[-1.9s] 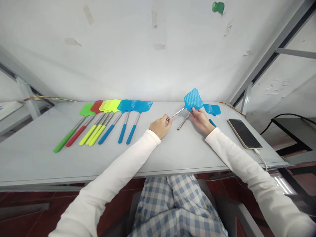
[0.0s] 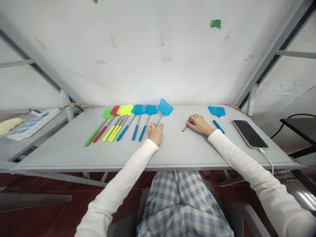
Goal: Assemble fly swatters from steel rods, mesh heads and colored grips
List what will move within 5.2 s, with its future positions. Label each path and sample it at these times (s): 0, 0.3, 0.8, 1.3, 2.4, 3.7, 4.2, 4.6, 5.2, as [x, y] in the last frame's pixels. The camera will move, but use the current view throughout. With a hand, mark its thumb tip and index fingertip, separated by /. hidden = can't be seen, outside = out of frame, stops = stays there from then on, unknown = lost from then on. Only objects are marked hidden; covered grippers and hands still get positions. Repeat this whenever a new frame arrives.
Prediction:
blue mesh swatter head: [217, 111] [217, 111] [217, 111] [217, 111] [217, 111] [206, 112] [198, 108] [203, 102] [203, 103]
steel rod: [186, 125] [186, 124] [185, 123] [175, 119] [174, 117] [186, 109] [190, 116] [189, 114] [188, 114]
blue grip: [219, 126] [219, 126] [211, 129] [203, 131] [192, 119] hidden [178, 121] [177, 122] [176, 123]
left hand: [158, 131]/[162, 126] [162, 129]/[156, 123] [189, 126]/[184, 122] [173, 117]/[174, 118] [172, 116]/[170, 115] [184, 117]/[186, 118] [182, 122]/[183, 120] stops
right hand: [187, 123]/[188, 123] [185, 126]/[184, 124] [207, 121]/[203, 119] [200, 121]/[203, 119] [191, 120]/[191, 119] [203, 117]/[208, 113] [205, 110]/[205, 112] [201, 109]/[203, 108] [200, 111]/[203, 109]

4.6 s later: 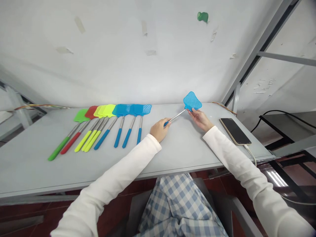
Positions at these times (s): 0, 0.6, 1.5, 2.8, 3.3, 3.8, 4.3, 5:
blue mesh swatter head: [193, 101] [192, 102] [178, 100] [150, 108] [150, 108] [150, 108] [153, 108] [123, 107]
steel rod: [178, 115] [178, 114] [172, 115] [149, 120] [149, 120] [149, 120] [146, 117] [114, 118]
blue grip: [166, 123] [165, 124] hidden [149, 133] stops
bunch of multicolored fly swatters: [98, 124] [98, 124] [98, 124] [98, 124] [98, 124] [98, 124] [100, 125] [89, 125]
left hand: [170, 123]/[172, 120] [170, 123]/[172, 121] [170, 123]/[171, 121] [173, 136]/[177, 129] [177, 135]/[182, 131] [174, 132]/[178, 131] [145, 126]/[148, 120] [119, 125]/[118, 120]
right hand: [191, 109]/[193, 107] [190, 111]/[192, 108] [182, 112]/[180, 114] [179, 118]/[177, 121] [180, 118]/[178, 120] [178, 122]/[176, 124] stops

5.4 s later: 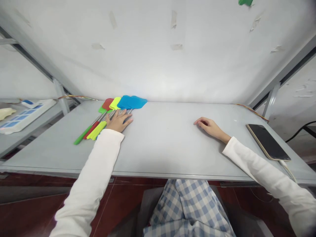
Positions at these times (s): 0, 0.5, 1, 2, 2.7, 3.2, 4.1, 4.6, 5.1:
blue mesh swatter head: [139, 102] [145, 104] [145, 104] [156, 106] [148, 105] [144, 106] [202, 115] [205, 118] [203, 116]
steel rod: [129, 112] [131, 116] [135, 112] [144, 113] hidden hidden [187, 116] [186, 117] [184, 118]
blue grip: [167, 131] [167, 131] [167, 131] [124, 129] [123, 131] [125, 132] [164, 118] stops
blue fly swatter: hidden [126, 115] [127, 116] [130, 118] hidden hidden [135, 116] stops
left hand: [132, 118]/[132, 115] [170, 119]/[171, 114] [135, 115]/[128, 111] [146, 115]/[141, 113] [140, 115]/[136, 112] [137, 113]/[136, 112] [179, 120]/[187, 117] [187, 119]/[187, 117] [182, 118]/[186, 120]
right hand: [199, 123]/[195, 125] [198, 123]/[195, 125] [198, 124]/[195, 127] [198, 124]/[195, 127] [198, 124]/[194, 126] [198, 124]/[195, 123] [211, 115]/[209, 117] [218, 107]/[206, 111] [211, 118]/[217, 122]

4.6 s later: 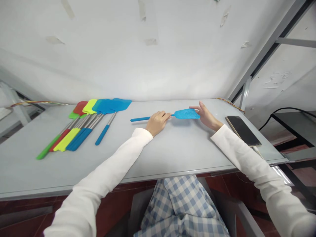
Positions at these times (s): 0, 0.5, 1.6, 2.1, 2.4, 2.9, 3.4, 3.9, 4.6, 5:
blue mesh swatter head: [187, 115] [184, 113] [181, 112] [188, 118] [184, 115] [179, 109] [178, 110] [188, 121] [177, 116] [178, 111]
steel rod: [167, 116] [165, 116] [163, 115] [165, 117] [162, 115] [159, 113] [159, 113] [166, 118] [159, 113] [160, 113]
blue grip: [140, 119] [142, 120] [136, 119] [141, 117] [137, 114] [132, 117] [130, 118] [140, 117] [131, 112] [130, 116]
left hand: [169, 117]/[170, 116] [165, 117]/[169, 119] [163, 116]/[166, 118] [166, 119]/[170, 120] [162, 116]/[167, 117] [160, 114]/[164, 115] [159, 114]/[163, 114] [165, 118]/[170, 119] [158, 116]/[162, 116] [160, 115]/[163, 115]
right hand: [197, 103]/[188, 108] [192, 115]/[197, 118] [195, 121]/[186, 124] [185, 119]/[180, 110] [191, 112]/[181, 112] [189, 118]/[181, 116] [196, 114]/[187, 113] [186, 117]/[182, 105] [191, 117]/[183, 121] [188, 123]/[176, 120]

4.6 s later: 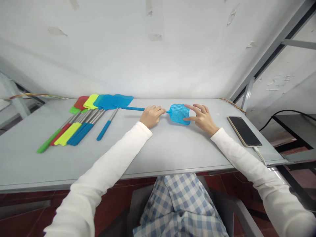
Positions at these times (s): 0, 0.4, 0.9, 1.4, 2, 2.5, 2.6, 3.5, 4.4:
blue mesh swatter head: [179, 114] [180, 110] [192, 124] [185, 121] [181, 105] [191, 116] [186, 116] [189, 119] [187, 108]
steel rod: [161, 111] [162, 111] [169, 117] [167, 115] [161, 110] [168, 114] [165, 113] [165, 114] [166, 112]
blue grip: [133, 109] [133, 112] [145, 110] [140, 110] [135, 115] [143, 112] [138, 110] [137, 109] [138, 113]
left hand: [160, 113]/[164, 114] [162, 112]/[165, 113] [169, 119]/[175, 119] [166, 117]/[171, 117] [164, 111]/[166, 112] [167, 116]/[172, 116] [164, 114]/[169, 114] [167, 116]/[170, 115] [166, 113]/[171, 112]
right hand: [194, 115]/[185, 119] [190, 121]/[178, 118] [190, 111]/[184, 103] [181, 128]/[181, 107] [182, 122]/[176, 116] [186, 113]/[179, 109] [190, 112]/[180, 110] [186, 115]/[183, 103] [186, 113]/[181, 113]

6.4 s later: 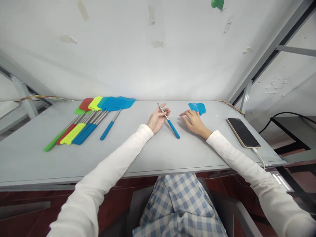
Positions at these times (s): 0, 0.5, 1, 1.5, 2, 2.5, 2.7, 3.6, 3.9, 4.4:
steel rod: [163, 112] [179, 103] [184, 115] [190, 113] [193, 113] [192, 110] [193, 111] [192, 113] [195, 110] [194, 112]
blue grip: [174, 129] [178, 123] [172, 116] [173, 116] [175, 120] [174, 122] [175, 120] [175, 123] [180, 119] [178, 120]
left hand: [166, 113]/[167, 104] [178, 118]/[182, 116] [173, 118]/[174, 114] [173, 118]/[172, 116] [177, 121]/[173, 121] [176, 118]/[177, 123] [177, 123]/[176, 120] [175, 124]/[177, 129] [178, 120]/[177, 119] [175, 123]/[175, 123]
right hand: [183, 117]/[180, 117] [176, 120]/[175, 122] [189, 108]/[184, 114] [187, 110]/[188, 111] [190, 110]/[192, 113] [191, 107]/[191, 110] [191, 107]/[191, 110] [190, 109]/[191, 113] [194, 105]/[194, 108] [193, 107]/[193, 113]

